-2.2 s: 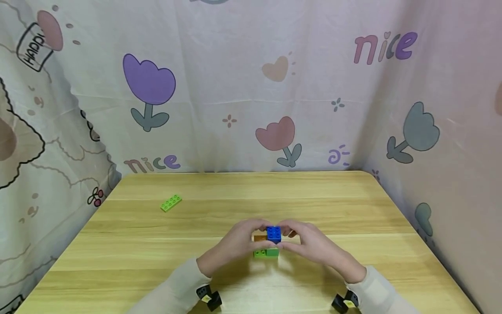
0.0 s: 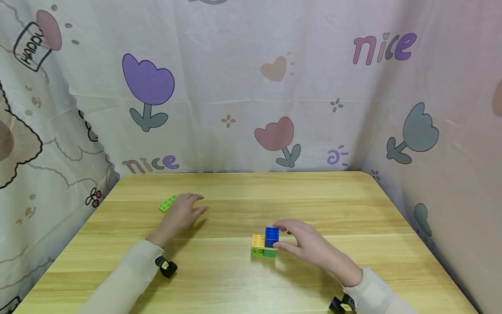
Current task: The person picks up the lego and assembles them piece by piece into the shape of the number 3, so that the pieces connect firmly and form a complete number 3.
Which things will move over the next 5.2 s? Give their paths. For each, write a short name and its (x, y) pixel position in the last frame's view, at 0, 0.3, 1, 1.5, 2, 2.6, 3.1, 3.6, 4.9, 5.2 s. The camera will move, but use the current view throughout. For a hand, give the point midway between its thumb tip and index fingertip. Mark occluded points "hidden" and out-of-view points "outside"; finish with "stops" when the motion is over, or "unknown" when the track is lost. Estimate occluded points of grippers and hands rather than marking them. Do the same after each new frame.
lime green flat lego plate: (169, 203) (170, 203) (171, 201) (170, 202) (171, 200) (184, 198) (201, 201) (217, 208) (260, 228) (264, 230)
left hand: (198, 204) (188, 201) (171, 199) (166, 201) (166, 201) (180, 197) (198, 201) (216, 209) (262, 231) (266, 234)

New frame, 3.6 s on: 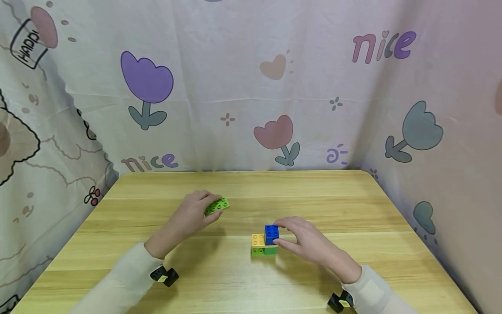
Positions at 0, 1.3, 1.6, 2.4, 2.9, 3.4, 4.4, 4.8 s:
lime green flat lego plate: (217, 206) (260, 225) (264, 227) stops
left hand: (216, 207) (262, 229) (266, 232) stops

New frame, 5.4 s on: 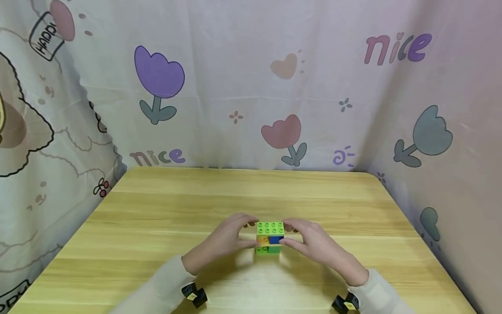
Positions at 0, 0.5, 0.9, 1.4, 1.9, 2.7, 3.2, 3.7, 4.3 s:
lime green flat lego plate: (271, 229) (271, 228) (271, 229) (270, 228) (271, 219) (273, 208) (273, 205) (272, 210) (269, 214)
green, yellow and blue lego assembly: (269, 243) (269, 244) (270, 245) (270, 245) (272, 240) (276, 231) (275, 227) (274, 231) (271, 235)
left hand: (254, 235) (253, 245) (255, 247) (256, 245) (258, 236) (263, 230) (262, 224) (261, 228) (258, 235)
right hand: (276, 234) (275, 240) (275, 242) (273, 241) (275, 234) (279, 216) (277, 214) (275, 218) (272, 222)

